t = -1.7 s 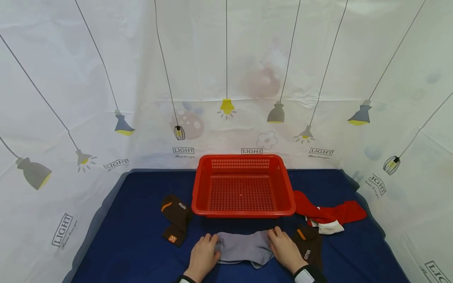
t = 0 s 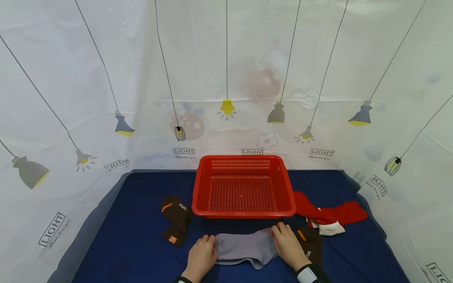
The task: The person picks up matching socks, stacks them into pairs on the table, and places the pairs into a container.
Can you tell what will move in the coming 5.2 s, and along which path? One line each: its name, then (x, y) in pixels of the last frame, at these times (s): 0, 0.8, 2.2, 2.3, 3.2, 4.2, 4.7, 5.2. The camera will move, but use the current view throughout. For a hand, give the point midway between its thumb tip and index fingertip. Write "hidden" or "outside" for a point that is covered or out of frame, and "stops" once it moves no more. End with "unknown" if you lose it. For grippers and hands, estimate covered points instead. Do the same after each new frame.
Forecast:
right hand: (271, 232) (270, 236) (269, 236) (269, 237) (255, 256) (253, 258) (253, 256) (253, 260)

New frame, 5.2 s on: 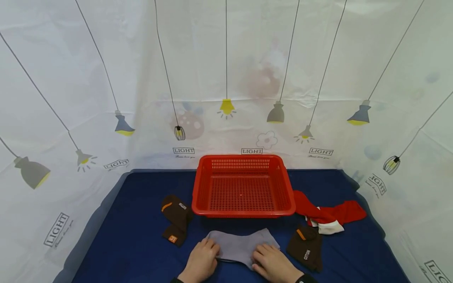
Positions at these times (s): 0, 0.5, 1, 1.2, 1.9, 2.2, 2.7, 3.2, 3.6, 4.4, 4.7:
pair of lavender-gray socks: (241, 248) (240, 248) (240, 247) (240, 247) (240, 248) (241, 248) (241, 247) (243, 242) (244, 238) (245, 220) (244, 214)
left hand: (217, 251) (211, 237) (211, 239) (212, 240) (212, 240) (212, 241) (212, 240) (212, 237) (213, 232) (212, 215) (213, 208)
right hand: (253, 259) (254, 241) (265, 236) (265, 237) (265, 237) (265, 238) (266, 237) (271, 232) (271, 227) (273, 212) (272, 205)

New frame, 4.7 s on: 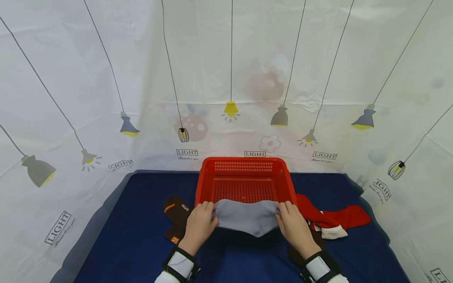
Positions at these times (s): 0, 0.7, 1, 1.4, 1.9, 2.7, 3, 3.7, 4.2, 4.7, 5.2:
pair of lavender-gray socks: (246, 216) (246, 202) (245, 196) (246, 193) (245, 192) (244, 191) (244, 192) (243, 196) stops
left hand: (216, 210) (216, 197) (216, 192) (217, 188) (219, 185) (222, 181) (223, 181) (224, 182) (222, 183) (221, 189) (224, 192)
right hand: (275, 209) (274, 194) (273, 189) (271, 185) (268, 183) (263, 180) (262, 179) (259, 182) (262, 184) (264, 190) (264, 194)

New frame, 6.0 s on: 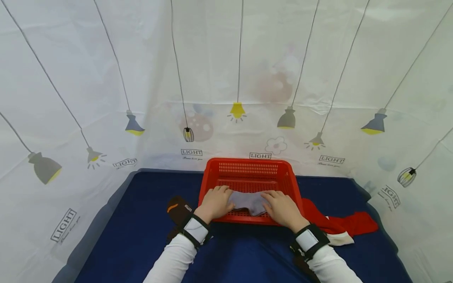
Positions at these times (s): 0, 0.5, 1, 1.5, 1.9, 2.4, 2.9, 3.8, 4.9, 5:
brown sock with orange stripe: (302, 266) (302, 266) (302, 266) (302, 266) (302, 266) (302, 266) (302, 266) (315, 255) (270, 255) (266, 254)
left hand: (234, 195) (233, 215) (233, 232) (231, 246) (231, 253) (230, 256) (229, 253) stops
right hand: (260, 197) (257, 216) (254, 232) (252, 246) (262, 245) (288, 240) (299, 240) (295, 248) (260, 236) (257, 236)

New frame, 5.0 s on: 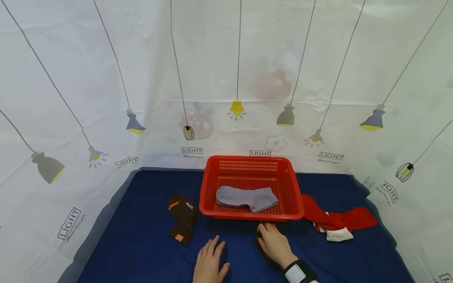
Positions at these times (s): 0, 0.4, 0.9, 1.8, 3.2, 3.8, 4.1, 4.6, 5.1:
right hand: (258, 232) (248, 229) (246, 227) (255, 244) (262, 252) (265, 250) (266, 248) (264, 238) (261, 241)

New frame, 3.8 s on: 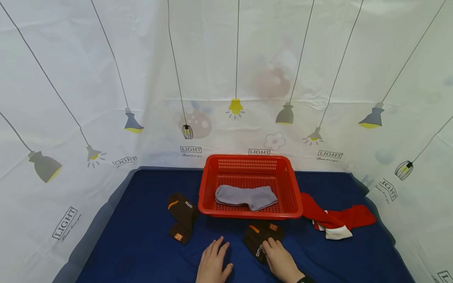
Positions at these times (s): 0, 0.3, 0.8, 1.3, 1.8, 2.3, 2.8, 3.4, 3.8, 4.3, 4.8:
brown sock with orange stripe: (261, 239) (261, 239) (261, 239) (259, 239) (258, 240) (255, 244) (268, 246) (267, 248) (253, 252) stops
right hand: (264, 249) (265, 247) (263, 236) (261, 240) (262, 237) (252, 232) (234, 240) (232, 247) (254, 230) (266, 229) (268, 232)

